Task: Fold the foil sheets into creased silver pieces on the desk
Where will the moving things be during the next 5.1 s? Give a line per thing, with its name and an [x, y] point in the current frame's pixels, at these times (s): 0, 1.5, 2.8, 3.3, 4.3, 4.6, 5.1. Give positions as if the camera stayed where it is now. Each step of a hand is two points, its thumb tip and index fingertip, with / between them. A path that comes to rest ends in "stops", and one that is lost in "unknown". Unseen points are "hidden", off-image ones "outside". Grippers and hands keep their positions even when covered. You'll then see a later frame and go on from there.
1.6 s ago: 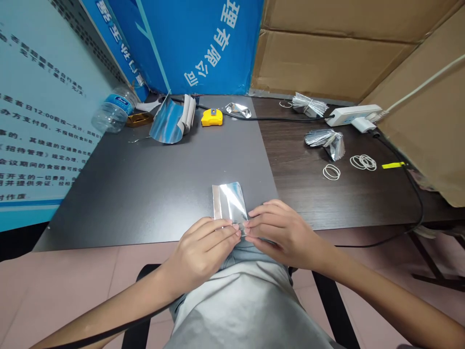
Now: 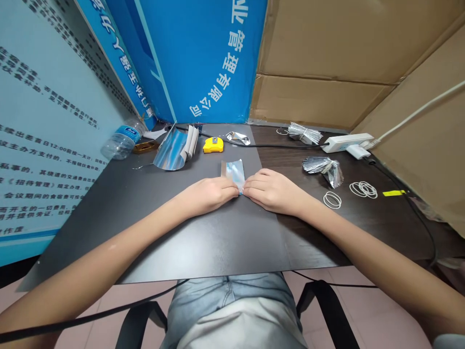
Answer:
left hand: [234, 197]/[239, 196] [224, 187]/[237, 183] [215, 182]/[230, 176] [230, 187]/[233, 183] [218, 191]/[235, 185] [225, 192]/[234, 198] [232, 189]/[238, 195]
right hand: [249, 194]/[245, 196] [236, 183]/[231, 169] stops

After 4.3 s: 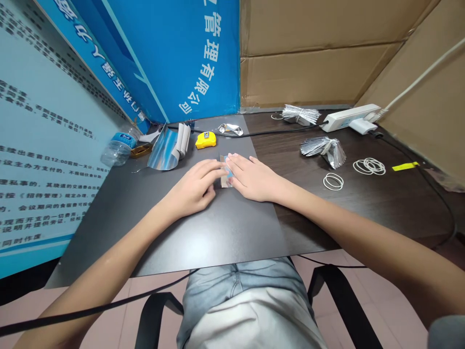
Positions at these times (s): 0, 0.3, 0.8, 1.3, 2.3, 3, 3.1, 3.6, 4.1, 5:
left hand: [212, 186]/[228, 177] [219, 185]/[229, 190] [224, 182]/[232, 188] [225, 185]/[227, 184] [222, 196]/[230, 190] [220, 194]/[227, 191] [220, 195]/[227, 191] [219, 195]/[227, 191] [220, 171]/[225, 167] [226, 184]/[226, 161]

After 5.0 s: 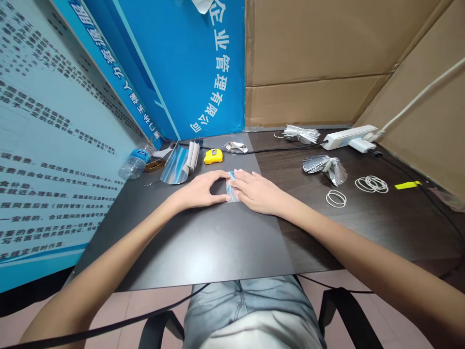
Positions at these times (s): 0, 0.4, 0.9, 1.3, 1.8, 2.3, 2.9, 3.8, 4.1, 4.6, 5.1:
right hand: [236, 192]/[229, 184] [237, 191]/[229, 186] [237, 199]/[229, 192] [238, 204]/[229, 198] [235, 191]/[228, 191] [234, 187]/[227, 188] [231, 182]/[227, 183] [224, 190]/[226, 177] [221, 189]/[224, 172] [237, 171]/[237, 161] [240, 188]/[239, 179]

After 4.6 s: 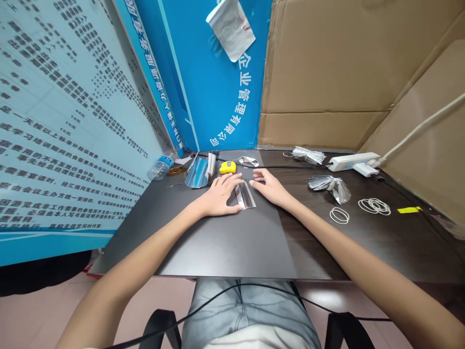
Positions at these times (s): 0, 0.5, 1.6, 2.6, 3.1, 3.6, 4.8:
silver foil sheet: [245, 196] [245, 193] [244, 190] [235, 176] [241, 181] [242, 186] [236, 179]
left hand: [243, 208]/[244, 182] [239, 197]/[237, 196] [240, 193]/[239, 189] [235, 183]/[232, 182] [224, 188]/[234, 181] [215, 170]/[237, 180] [240, 187]/[237, 179]
right hand: [249, 181]/[249, 172] [250, 196]/[250, 189] [252, 181]/[252, 178] [256, 174]/[258, 174] [251, 182]/[250, 178] [252, 182]/[251, 177] [255, 175]/[253, 175]

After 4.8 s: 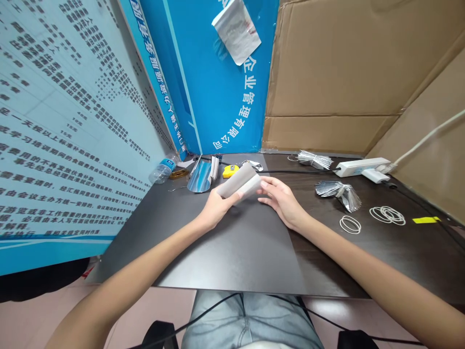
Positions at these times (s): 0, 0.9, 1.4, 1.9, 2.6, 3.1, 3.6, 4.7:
silver foil sheet: [240, 184] [249, 208] [246, 198] [253, 217] [253, 213] [250, 206] [249, 190] [243, 210]
left hand: [245, 193]/[241, 184] [227, 194]/[241, 187] [243, 199]/[245, 195] [245, 239]/[256, 197] [247, 219]/[246, 212] [244, 196]/[242, 182] [246, 192]/[242, 194] [245, 199]/[245, 206]
right hand: [261, 181]/[258, 180] [256, 203]/[255, 188] [255, 199]/[253, 184] [264, 227]/[251, 189] [255, 212]/[251, 208] [257, 197]/[263, 206] [262, 193]/[257, 194] [252, 200]/[250, 200]

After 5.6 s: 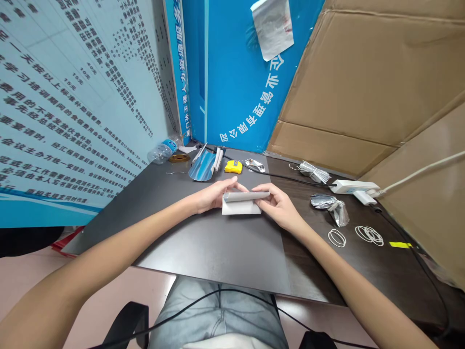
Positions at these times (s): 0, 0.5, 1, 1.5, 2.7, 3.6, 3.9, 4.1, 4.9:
silver foil sheet: [243, 203] [243, 198] [245, 199] [249, 195] [250, 194] [252, 206] [252, 206] [250, 200] [254, 203]
left hand: [241, 177]/[249, 194] [243, 194]/[241, 198] [246, 190]/[242, 200] [233, 173]/[244, 181] [243, 192]/[241, 192] [237, 215]/[250, 214] [248, 224]/[254, 207] [247, 208]/[254, 201] [246, 209]/[247, 210]
right hand: [256, 199]/[252, 192] [259, 200]/[256, 196] [254, 196]/[253, 190] [260, 193]/[258, 186] [255, 199]/[254, 191] [257, 204]/[258, 189] [259, 227]/[254, 198] [255, 212]/[251, 201] [254, 208]/[254, 197]

